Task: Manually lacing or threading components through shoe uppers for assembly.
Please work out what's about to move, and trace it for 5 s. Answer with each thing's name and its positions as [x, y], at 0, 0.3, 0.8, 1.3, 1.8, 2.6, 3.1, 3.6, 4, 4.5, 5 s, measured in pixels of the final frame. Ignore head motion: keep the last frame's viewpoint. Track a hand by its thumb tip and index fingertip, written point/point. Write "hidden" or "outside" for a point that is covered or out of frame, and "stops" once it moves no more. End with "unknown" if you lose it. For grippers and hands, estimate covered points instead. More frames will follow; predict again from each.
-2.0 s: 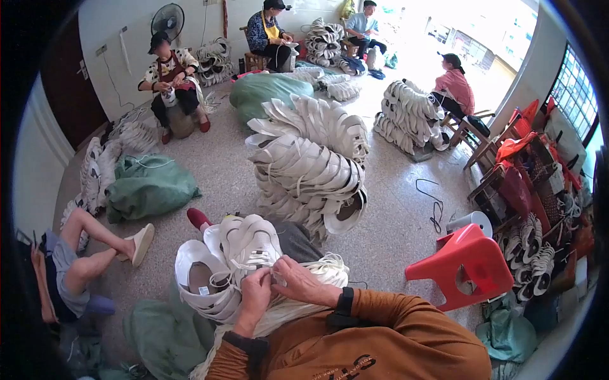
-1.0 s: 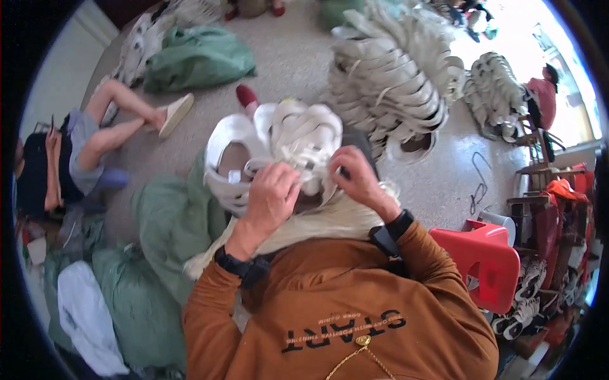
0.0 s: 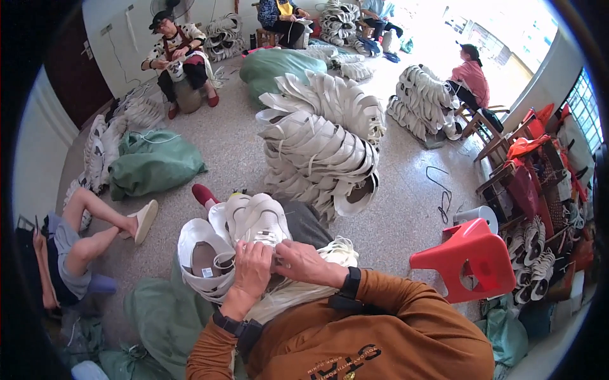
white shoelace: [267, 242] [265, 248] [259, 256] [258, 243] [265, 249] [266, 247] [267, 248] [271, 254] [270, 256] [273, 259] [267, 263]
left hand: [268, 257]/[268, 253] [249, 273]/[247, 272] [244, 303]/[237, 294] [250, 257]/[248, 247] [247, 255]/[246, 251] [242, 234]/[239, 227] [253, 243]/[252, 237] [255, 251]/[247, 234] [275, 264]/[274, 258] [269, 256]/[271, 248] [240, 265]/[247, 259]
right hand: [277, 265]/[283, 255] [286, 258]/[287, 249] [285, 264]/[283, 244] [263, 258]/[259, 252] [292, 259]/[297, 259] [299, 253]/[297, 246] [287, 256]/[288, 250] [325, 281]/[327, 279] [305, 302]/[299, 302] [304, 305]/[308, 305] [311, 298]/[309, 300]

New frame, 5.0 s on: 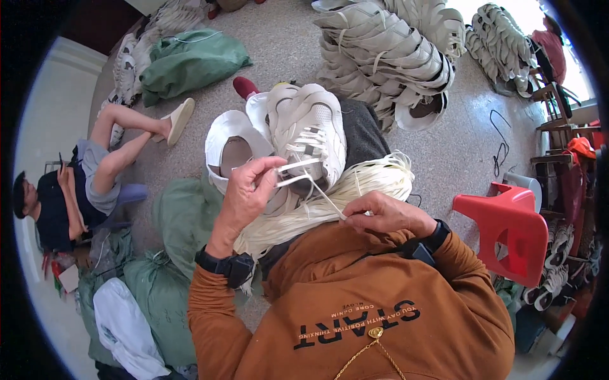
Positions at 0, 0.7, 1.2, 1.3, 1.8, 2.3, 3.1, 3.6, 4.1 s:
white sneaker upper: [314, 139] [302, 146] [292, 146] [295, 145] [297, 143] [305, 137] stops
white shoelace: [307, 171] [297, 155] [313, 148] [315, 147] [318, 147] [324, 144] [325, 145] [321, 149] [304, 157]
left hand: [274, 170]/[283, 164] [168, 149]/[171, 149] [278, 152]/[281, 153] [283, 151]/[285, 152] [290, 156]/[288, 154] [325, 174]/[321, 168] [328, 174]/[325, 171] [323, 168]/[325, 162] [265, 178]/[263, 183]
right hand: [351, 221]/[349, 222] [446, 161]/[432, 173] [425, 112]/[412, 101] [414, 119]/[403, 107] [377, 147]/[368, 150] [341, 164]/[340, 160] [343, 163]/[345, 159] [338, 167]/[338, 163] [330, 167]/[338, 158]

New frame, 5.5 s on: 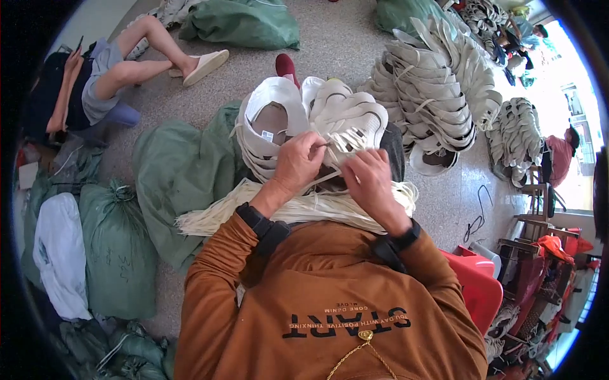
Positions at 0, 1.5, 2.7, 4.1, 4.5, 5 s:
left hand: [322, 146]/[320, 142] [319, 132]/[318, 128] [320, 143]/[317, 126] unknown
right hand: [345, 167]/[349, 170] [355, 218]/[354, 216] [365, 179]/[372, 161] [379, 155]/[388, 140] stops

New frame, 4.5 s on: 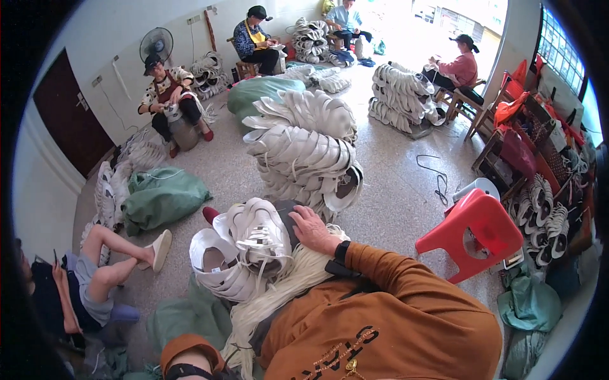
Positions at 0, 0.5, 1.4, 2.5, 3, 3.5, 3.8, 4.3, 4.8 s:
white sneaker upper: [264, 237] [264, 237] [266, 239] [260, 242] [219, 237] [200, 253] [208, 250] stops
right hand: [295, 228]/[291, 213] [295, 230]/[290, 215] [300, 225]/[294, 211] [280, 245]/[277, 245] [208, 227]/[208, 232] [282, 243]/[279, 228] [278, 246]/[278, 240] [278, 240]/[278, 229] [307, 283]/[308, 280]

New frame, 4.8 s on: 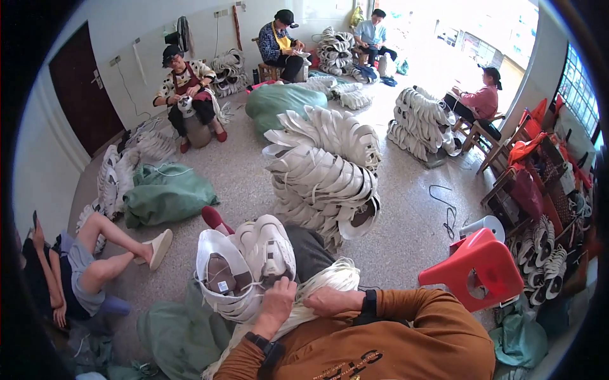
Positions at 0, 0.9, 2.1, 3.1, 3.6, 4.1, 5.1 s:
white shoelace: [301, 298] [284, 295] [254, 292] [301, 286] [312, 247] [289, 259] [284, 257]
left hand: [290, 292]/[290, 289] [261, 294]/[260, 293] [217, 302]/[209, 306] [248, 322]/[243, 318] [285, 267]/[277, 261] [288, 266]/[279, 257] [292, 271]/[286, 255]
right hand: [315, 310]/[316, 307] [315, 295]/[315, 297] [296, 277]/[293, 288] [364, 246]/[361, 244] [318, 247]/[315, 251] [292, 249]/[292, 254] [288, 251]/[291, 249]

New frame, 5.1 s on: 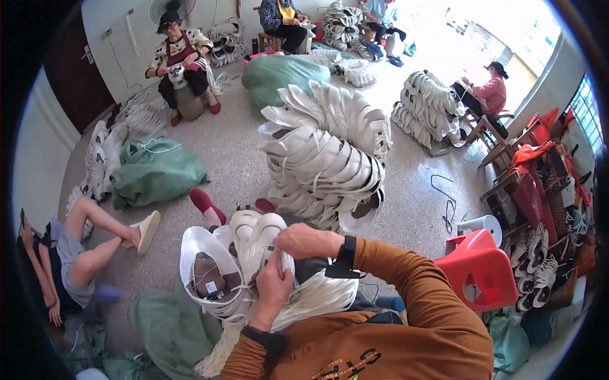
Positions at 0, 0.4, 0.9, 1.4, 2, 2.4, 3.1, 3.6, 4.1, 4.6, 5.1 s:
white shoelace: [278, 253] [282, 248] [279, 249] [278, 245] [282, 243] [278, 245] [275, 247] [277, 250] [265, 258] [275, 252] [295, 241]
left hand: [287, 269]/[280, 251] [287, 266]/[280, 252] [276, 261]/[277, 250] [278, 260]/[275, 246] [277, 260]/[275, 246] [277, 256]/[277, 245] [274, 256]/[276, 248] [279, 252]/[281, 255] [249, 272]/[254, 271] [249, 267]/[248, 257] [285, 287]/[289, 287]
right hand: [283, 247]/[286, 244] [284, 247]/[287, 245] [281, 252]/[293, 249] [284, 247]/[289, 244] [286, 243]/[291, 241] [281, 247]/[290, 247] [283, 257]/[294, 252] [285, 255]/[292, 252] [286, 250]/[286, 241] [302, 249]/[292, 248] [333, 244]/[327, 241]

